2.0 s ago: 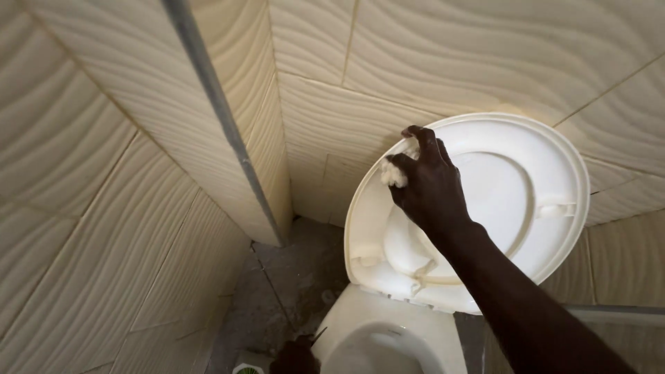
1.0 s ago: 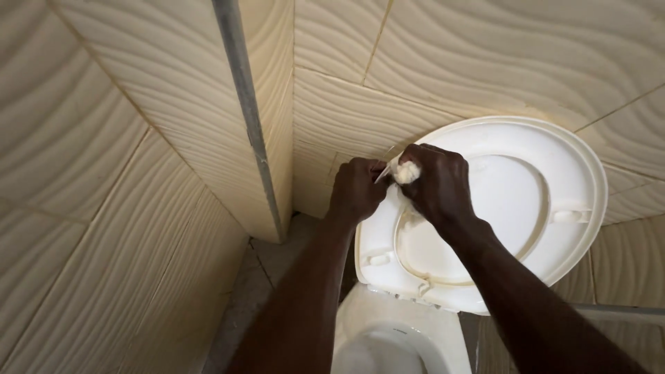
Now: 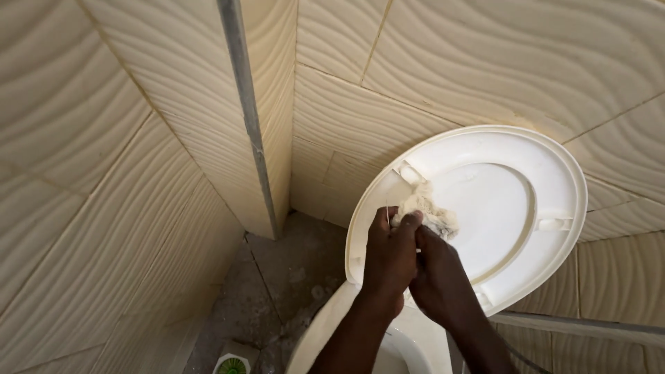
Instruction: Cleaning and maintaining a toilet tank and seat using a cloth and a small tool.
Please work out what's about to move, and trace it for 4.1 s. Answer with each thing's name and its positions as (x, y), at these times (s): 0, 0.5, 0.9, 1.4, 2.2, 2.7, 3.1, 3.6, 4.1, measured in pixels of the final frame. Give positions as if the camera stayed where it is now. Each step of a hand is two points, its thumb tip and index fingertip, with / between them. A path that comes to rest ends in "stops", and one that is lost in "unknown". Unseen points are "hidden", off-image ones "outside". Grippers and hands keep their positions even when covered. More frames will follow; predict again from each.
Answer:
off-white cleaning cloth: (424, 210) (405, 199) (411, 198) (402, 194) (401, 200) (410, 192) (409, 187) (390, 186) (405, 191)
small thin metal tool: (389, 216) (433, 231) (421, 197) (410, 171) (414, 170) (416, 170) (412, 168) (407, 171) (402, 174)
left hand: (416, 212)/(406, 210) (405, 203)/(391, 195) (408, 193)/(396, 177) (402, 177)/(386, 169) (411, 183)/(388, 176) (412, 179)/(388, 178) (412, 178)/(384, 184) stops
right hand: (410, 262)/(400, 232) (441, 246)/(446, 249) (431, 208)/(436, 208) (427, 186)/(422, 173) (420, 184)/(424, 178) (434, 181)/(427, 181) (423, 186)/(421, 176) (413, 196)/(417, 193) (422, 179)/(415, 172)

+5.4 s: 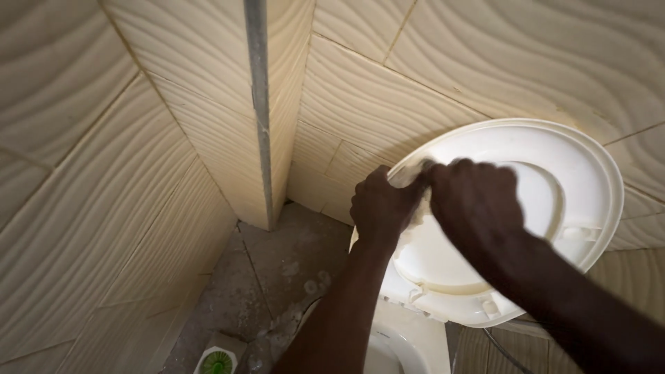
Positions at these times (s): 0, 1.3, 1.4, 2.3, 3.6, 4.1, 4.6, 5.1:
off-white cleaning cloth: (415, 187) (429, 192) (424, 190) (417, 195) (417, 192) (420, 197) (428, 192) (426, 192)
small thin metal tool: hidden (441, 157) (437, 154) (425, 165) (435, 190) (434, 196) (453, 188) (450, 189)
left hand: (437, 173)/(394, 184) (435, 179)/(394, 186) (438, 185)/(397, 183) (431, 186)/(389, 186) (432, 191)/(397, 191) (433, 191)/(395, 192) (414, 180)/(402, 154) (416, 166)/(397, 155)
right hand: (440, 187)/(441, 185) (458, 172)/(451, 163) (451, 175)/(447, 164) (430, 173)/(433, 176) (443, 195)/(418, 190) (449, 205)/(427, 196) (457, 209)/(445, 177) (450, 199)/(449, 179)

